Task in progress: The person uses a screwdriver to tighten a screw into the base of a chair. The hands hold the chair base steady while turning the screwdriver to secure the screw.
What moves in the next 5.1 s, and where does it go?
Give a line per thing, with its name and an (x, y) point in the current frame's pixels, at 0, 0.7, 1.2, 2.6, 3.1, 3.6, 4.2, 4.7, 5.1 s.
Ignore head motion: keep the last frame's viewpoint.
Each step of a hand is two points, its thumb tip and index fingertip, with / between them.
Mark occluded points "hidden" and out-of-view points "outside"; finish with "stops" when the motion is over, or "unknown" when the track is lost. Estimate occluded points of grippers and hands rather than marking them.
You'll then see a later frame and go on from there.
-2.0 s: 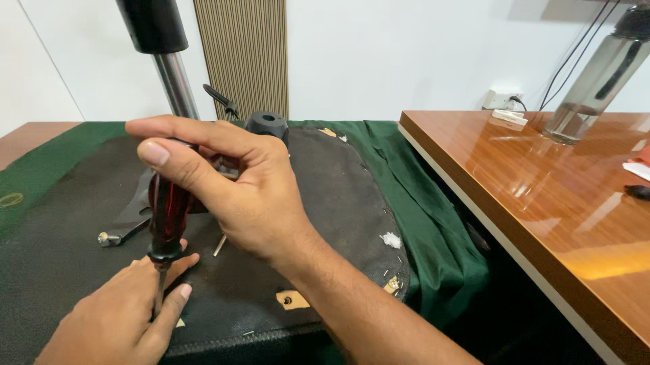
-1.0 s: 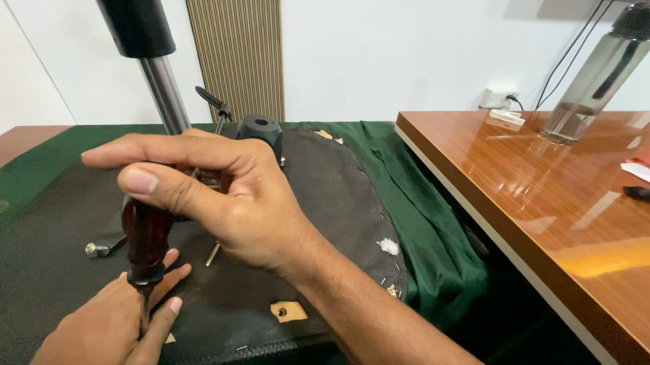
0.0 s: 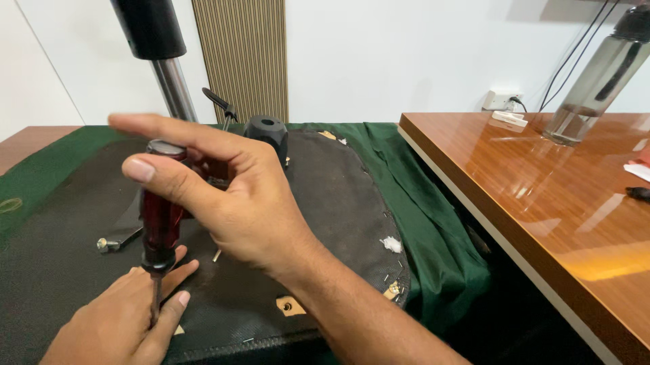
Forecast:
red-handled screwdriver: (160, 228) (153, 229) (157, 226) (152, 230) (156, 241) (155, 239) (156, 217) (163, 211) (166, 219)
left hand: (180, 299)/(177, 271) (182, 295)/(183, 266) (183, 296)/(186, 263) (179, 299)/(177, 267) (176, 302)/(170, 272) (194, 301)/(196, 257) (205, 317)/(218, 265) (198, 335)/(213, 277) (204, 318)/(216, 265)
right hand: (137, 170)/(131, 146) (156, 173)/(122, 171) (154, 163)/(136, 166) (137, 176)/(114, 163) (125, 180)/(117, 175) (147, 190)/(119, 186) (141, 165)/(117, 166) (156, 155)/(132, 159) (148, 158)/(137, 157)

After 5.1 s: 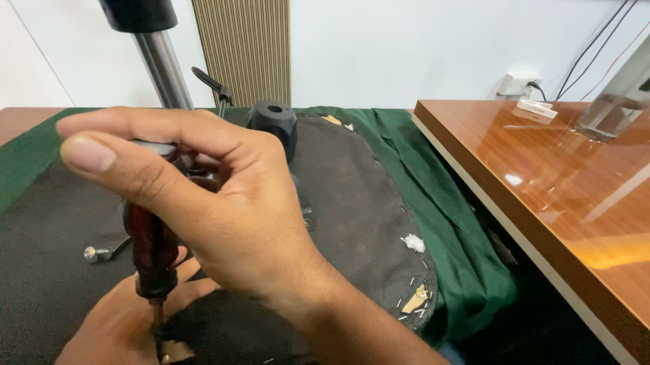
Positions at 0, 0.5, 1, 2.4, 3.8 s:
red-handled screwdriver: (153, 246) (155, 243) (162, 250) (135, 272) (130, 267)
left hand: (206, 331)/(217, 273) (214, 315)/(229, 282) (210, 321)/(224, 289) (211, 326)/(224, 289) (184, 354)/(185, 343)
right hand: (125, 169)/(112, 165) (154, 144)/(111, 141) (179, 155)/(152, 131) (85, 208)/(89, 161) (116, 200)/(114, 150)

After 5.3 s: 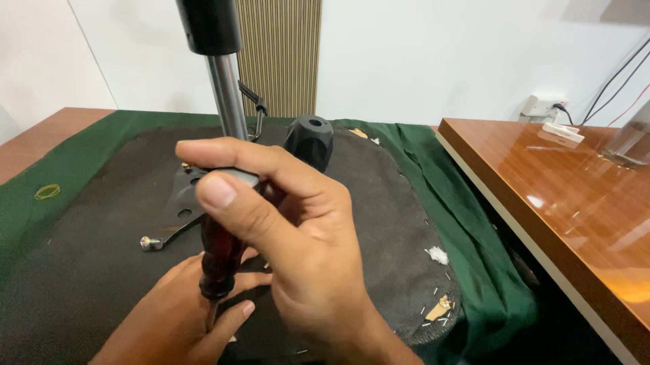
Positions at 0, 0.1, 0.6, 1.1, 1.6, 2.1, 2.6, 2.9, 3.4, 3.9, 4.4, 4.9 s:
red-handled screwdriver: (221, 250) (224, 249) (223, 262) (226, 258) (220, 258) (217, 275) (211, 283) (222, 269) (233, 253) (218, 271) (228, 256) (228, 260)
left hand: (250, 310)/(264, 284) (251, 312)/(271, 279) (252, 313)/(266, 279) (255, 313)/(266, 285) (258, 314)/(268, 275) (253, 307)/(253, 267) (253, 310)/(248, 261) (254, 311)/(257, 277) (258, 316)/(267, 287) (251, 309)/(253, 270) (254, 315)/(260, 285) (253, 314)/(257, 288)
right hand: (215, 181)/(193, 153) (239, 175)/(205, 153) (208, 205)/(202, 174) (225, 195)/(212, 172) (246, 190)/(209, 171) (189, 223)/(187, 186) (216, 226)/(187, 211) (218, 202)/(195, 174) (239, 191)/(222, 156) (187, 226)/(197, 170) (208, 190)/(207, 159) (216, 186)/(202, 170)

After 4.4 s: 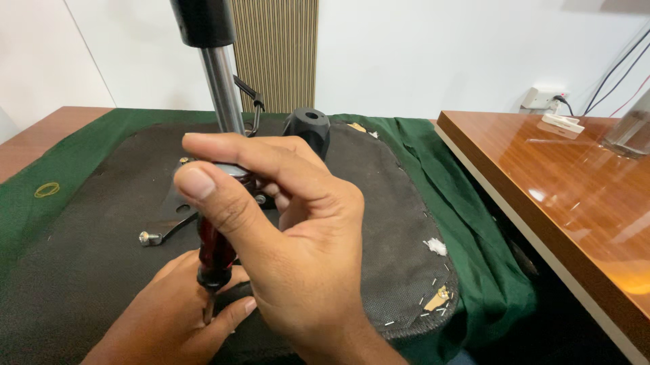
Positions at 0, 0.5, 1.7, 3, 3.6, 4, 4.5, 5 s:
red-handled screwdriver: (216, 246) (216, 250) (188, 253) (190, 273) (197, 273) (217, 249) (219, 260) (224, 256)
left hand: (251, 308)/(256, 279) (249, 307)/(253, 282) (254, 316)/(260, 275) (251, 307)/(258, 267) (251, 307)/(258, 261) (250, 310)/(268, 278) (249, 307)/(262, 278) (249, 306)/(262, 278)
right hand: (195, 179)/(193, 148) (202, 174)/(189, 159) (188, 183)/(152, 167) (173, 214)/(152, 216) (168, 215)/(173, 205) (252, 180)/(205, 192) (244, 208)/(218, 202) (237, 197)/(219, 188)

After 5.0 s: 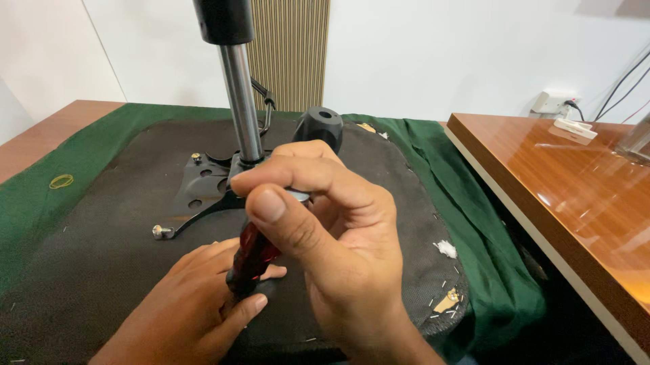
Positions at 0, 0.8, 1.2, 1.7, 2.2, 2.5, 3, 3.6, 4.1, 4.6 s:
red-handled screwdriver: (253, 253) (252, 252) (253, 242) (248, 250) (248, 249) (241, 252) (257, 238) (246, 255) (247, 252) (249, 242)
right hand: (268, 195)/(248, 186) (261, 197)/(242, 178) (296, 178)/(242, 167) (257, 196)/(239, 177) (259, 180)/(234, 188) (237, 196)/(223, 177) (280, 171)/(255, 158) (253, 196)/(231, 195) (241, 193)/(233, 174) (286, 176)/(240, 177)

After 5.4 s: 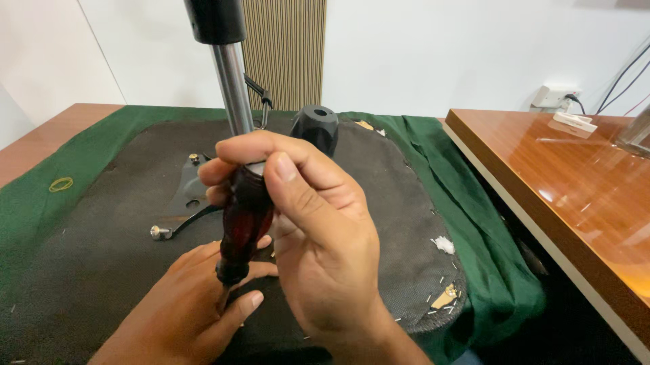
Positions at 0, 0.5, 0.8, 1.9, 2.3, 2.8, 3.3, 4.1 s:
red-handled screwdriver: (241, 231) (233, 231) (234, 239) (228, 242) (233, 237) (231, 242) (226, 245) (225, 230)
right hand: (280, 159)/(239, 151) (253, 169)/(223, 154) (244, 169)/(216, 164) (225, 175)/(208, 169) (248, 166)/(219, 166) (256, 170)/(225, 183) (218, 181)/(203, 177) (238, 155)/(199, 138)

